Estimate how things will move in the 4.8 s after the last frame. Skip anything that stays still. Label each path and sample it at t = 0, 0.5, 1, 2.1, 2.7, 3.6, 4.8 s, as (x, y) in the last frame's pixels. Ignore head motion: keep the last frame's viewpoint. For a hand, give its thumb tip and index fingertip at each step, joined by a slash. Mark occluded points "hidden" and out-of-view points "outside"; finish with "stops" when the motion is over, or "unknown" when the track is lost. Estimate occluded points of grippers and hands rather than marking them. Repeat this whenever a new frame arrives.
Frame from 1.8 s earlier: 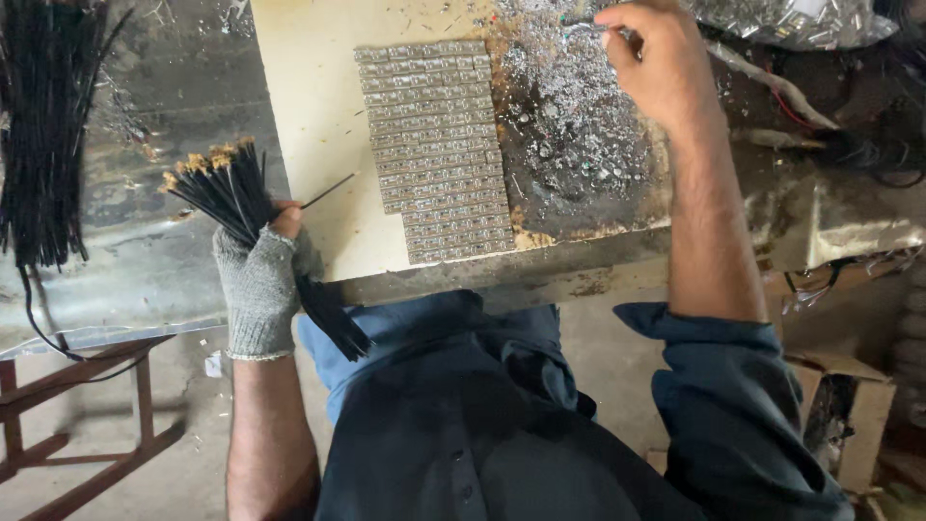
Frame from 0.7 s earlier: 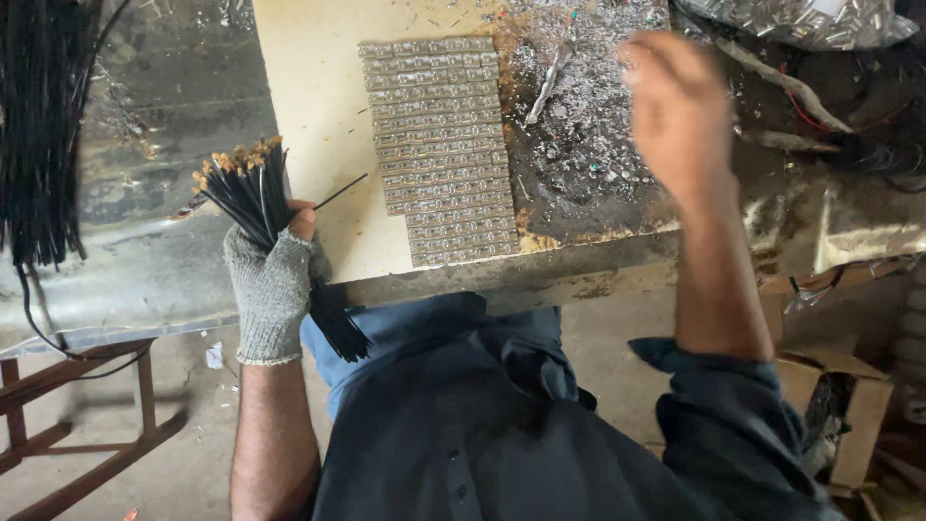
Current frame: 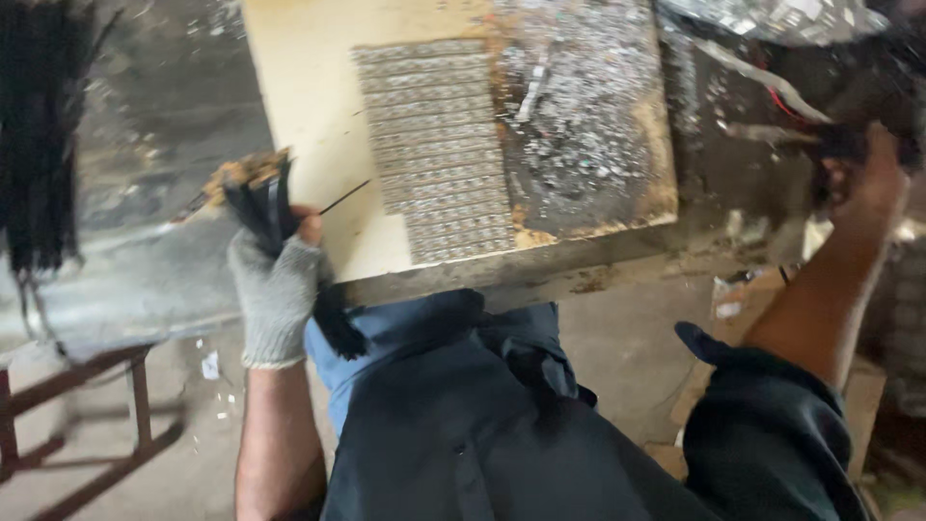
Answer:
bundle of black wires with copper tips: (275, 232) (289, 231) (300, 244) stops
soldering iron with black wrapped handle: (846, 142) (797, 142) (732, 141) (692, 135) (683, 131) (694, 123) (667, 150)
single black wire: (343, 197) (354, 201) (372, 220) stops
left hand: (315, 221)/(314, 217) (320, 218)/(319, 210) (335, 233)/(322, 220) stops
right hand: (898, 89)/(857, 105) (916, 124)/(871, 111) (779, 128)/(777, 111) (685, 119)/(702, 105) (675, 114)/(691, 102) (692, 109)/(708, 90) (651, 133)/(672, 121)

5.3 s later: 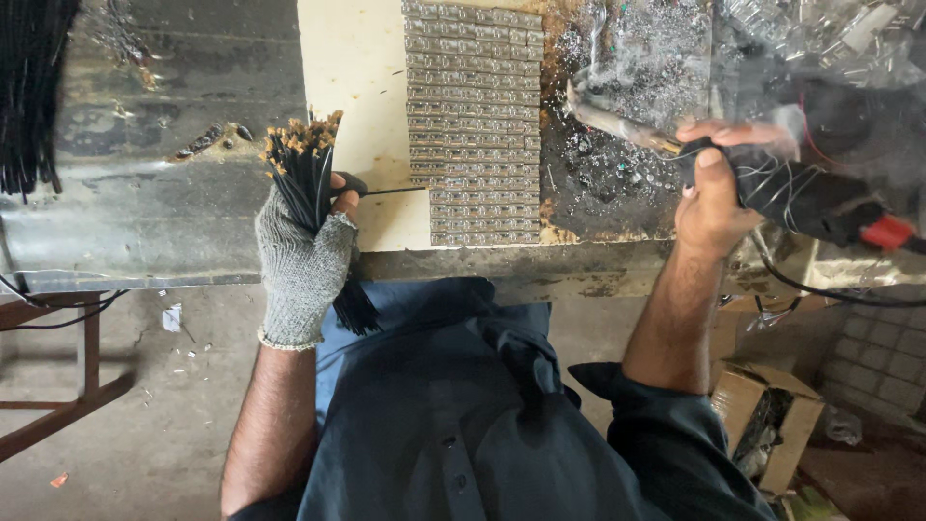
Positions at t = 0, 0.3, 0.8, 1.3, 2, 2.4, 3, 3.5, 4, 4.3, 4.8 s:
bundle of black wires with copper tips: (311, 205) (311, 205) (311, 206) (311, 205) (311, 205) (305, 206) (322, 192) (335, 184) (327, 187) (211, 207) (310, 230)
soldering iron with black wrapped handle: (741, 174) (738, 173) (749, 166) (752, 178) (742, 177) (764, 194) (620, 228) (597, 248) (677, 230) (770, 219) (753, 176)
single black wire: (394, 190) (393, 190) (393, 190) (393, 190) (395, 189) (385, 189) (381, 185) (379, 184) (379, 184) (341, 184) (271, 184)
left hand: (350, 198)/(338, 184) (352, 197)/(340, 186) (352, 199)/(338, 188) (351, 198)/(340, 186) (349, 204)/(338, 189) (338, 200)/(328, 183) (347, 191)/(329, 163) (351, 199)/(331, 167) (346, 191)/(333, 166) (256, 191)/(236, 143) (344, 228)/(349, 215)
right hand: (707, 149)/(738, 136) (708, 153)/(735, 140) (720, 141)/(747, 133) (727, 157)/(750, 144) (716, 161)/(738, 147) (758, 175)/(771, 160) (591, 216)/(598, 192) (546, 236)/(566, 215) (673, 217)/(669, 200) (762, 200)/(775, 184) (733, 152)/(750, 136)

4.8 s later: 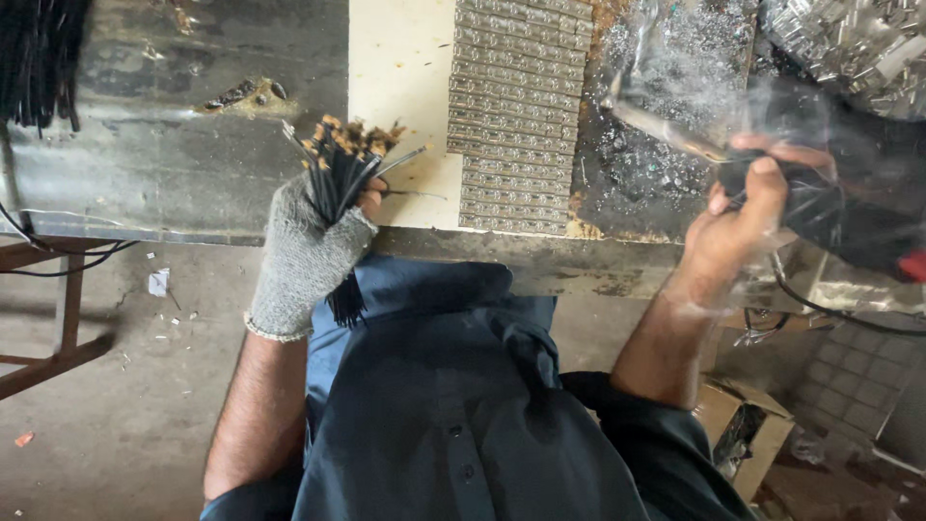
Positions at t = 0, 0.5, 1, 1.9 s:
bundle of black wires with copper tips: (337, 200) (364, 213) (382, 215) (384, 212)
soldering iron with black wrapped handle: (781, 191) (694, 298) (652, 291) (715, 287)
single black wire: (304, 148) (309, 170) stops
left hand: (372, 202)/(378, 189) (394, 212)/(387, 182) (403, 227)/(381, 175) (394, 229)/(387, 200)
right hand: (765, 166)/(783, 152) (654, 284)/(665, 295) (624, 283)/(635, 258) (689, 269)/(714, 261)

